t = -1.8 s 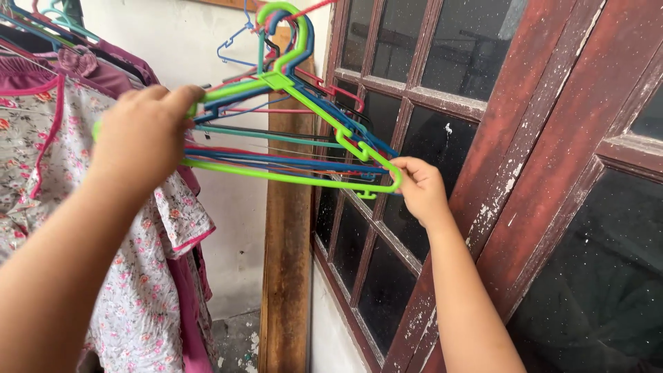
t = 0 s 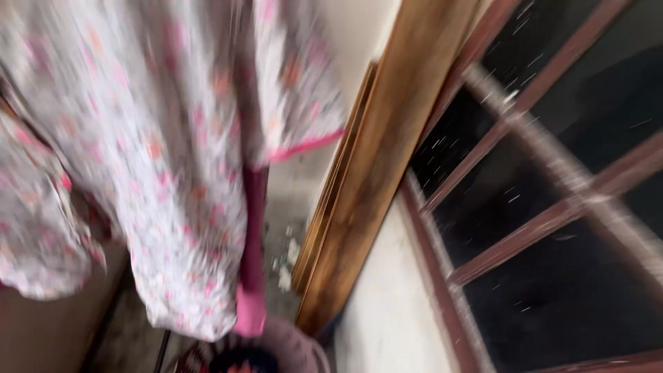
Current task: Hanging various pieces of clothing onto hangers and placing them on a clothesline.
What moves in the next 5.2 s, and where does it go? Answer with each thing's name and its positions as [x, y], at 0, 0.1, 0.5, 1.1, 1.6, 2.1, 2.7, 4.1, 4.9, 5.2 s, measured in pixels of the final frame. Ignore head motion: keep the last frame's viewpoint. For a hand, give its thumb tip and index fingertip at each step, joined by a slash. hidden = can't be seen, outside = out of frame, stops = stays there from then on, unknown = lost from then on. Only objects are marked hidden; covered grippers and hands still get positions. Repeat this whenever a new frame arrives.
coral pink shirt: [240, 368] [240, 368] [240, 368] [267, 358] outside outside outside outside outside outside

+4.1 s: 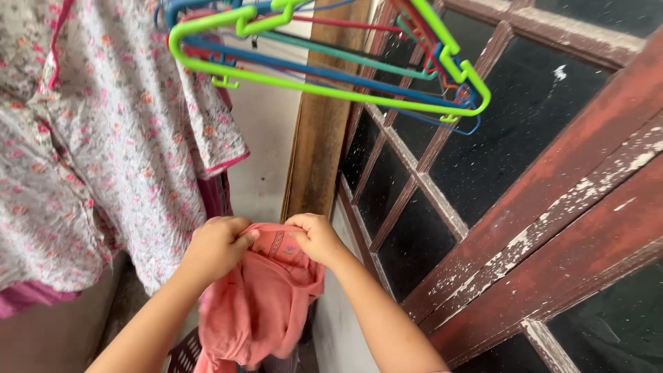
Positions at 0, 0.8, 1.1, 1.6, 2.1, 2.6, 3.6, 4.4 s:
lime green plastic hanger: [337, 57] [341, 27] [371, 66] [331, 163] [320, 180] [278, 232] [286, 225] [253, 235]
coral pink shirt: [259, 295] [232, 280] [223, 280] [233, 284] [234, 303] [235, 308] [260, 310] [238, 324]
left hand: [255, 233]/[248, 240] [263, 185]/[257, 197] [241, 188]/[247, 196] [241, 194]/[245, 198] [231, 198]/[247, 203] [174, 208]/[191, 222] [177, 268]/[190, 248] [179, 271]/[175, 265]
right hand: [295, 232]/[286, 226] [416, 16]/[425, 14] [429, 81]/[429, 62] [379, 213]/[353, 210] [361, 239]/[333, 231] [331, 228]/[323, 231] [306, 205]/[307, 217] [269, 221]/[261, 229]

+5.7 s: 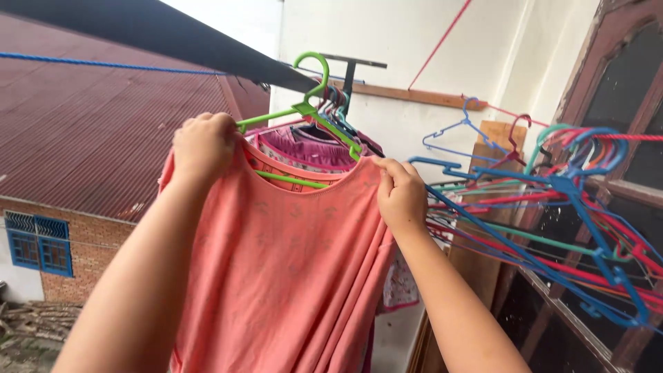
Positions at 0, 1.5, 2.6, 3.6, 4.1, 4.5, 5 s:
coral pink shirt: [278, 269] [327, 357] stops
left hand: [236, 132]/[232, 129] outside outside outside outside outside outside
right hand: [384, 168]/[375, 158] outside outside outside outside outside outside

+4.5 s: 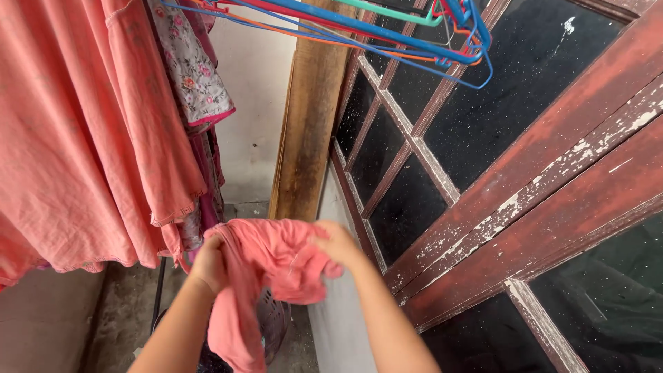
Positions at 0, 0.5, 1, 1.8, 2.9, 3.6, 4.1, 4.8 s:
coral pink elastic-waist pants: [264, 275] [266, 279] [244, 283] [233, 218] [240, 243] [233, 244] [238, 238] [229, 240]
blue plastic hanger: [383, 29] [383, 29] [383, 29] [383, 29] [383, 29] outside outside outside
left hand: [225, 235]/[238, 229] [248, 250]/[240, 231] [246, 224]/[247, 209] [150, 160]/[139, 129] [221, 166]/[224, 165] [239, 181]/[244, 175] [242, 179]/[248, 176] [234, 180]/[244, 171]
right hand: [309, 241]/[307, 233] [260, 220]/[259, 211] [268, 204]/[268, 204] [345, 103]/[327, 106] [375, 87]/[384, 89] outside outside [514, 33]/[469, 41]

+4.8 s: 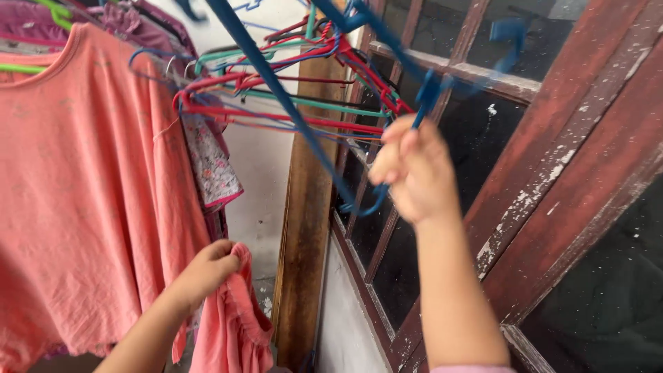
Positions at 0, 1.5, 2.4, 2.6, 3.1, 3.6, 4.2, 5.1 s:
coral pink elastic-waist pants: [233, 321] [283, 341] [247, 337] [221, 337] [229, 339] [213, 331] [147, 201] outside
blue plastic hanger: [342, 83] [289, 260] [228, 252] [195, 251] [207, 263] [182, 231] [63, 8] [141, 51]
left hand: [237, 262]/[246, 254] [185, 272]/[190, 273] [167, 290]/[162, 282] [131, 292]/[132, 288] [141, 295]/[142, 286] [104, 266]/[105, 260] outside [166, 301]/[156, 261]
right hand: [416, 135]/[394, 141] [306, 252]/[324, 262] [282, 244]/[274, 233] [295, 256]/[292, 251] [279, 272]/[284, 276] [252, 245]/[253, 243] [159, 47]/[169, 44] [233, 286]/[217, 263]

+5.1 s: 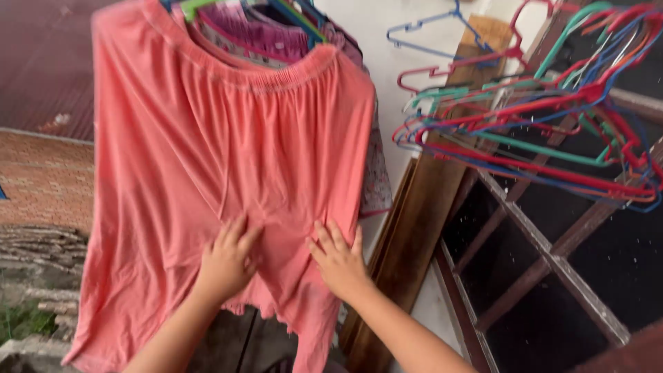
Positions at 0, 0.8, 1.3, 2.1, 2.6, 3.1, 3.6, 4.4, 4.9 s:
left hand: [258, 261]/[258, 221] outside outside outside outside outside outside outside [398, 367]/[390, 325]
right hand: [319, 265]/[310, 238] outside outside outside outside outside outside outside outside

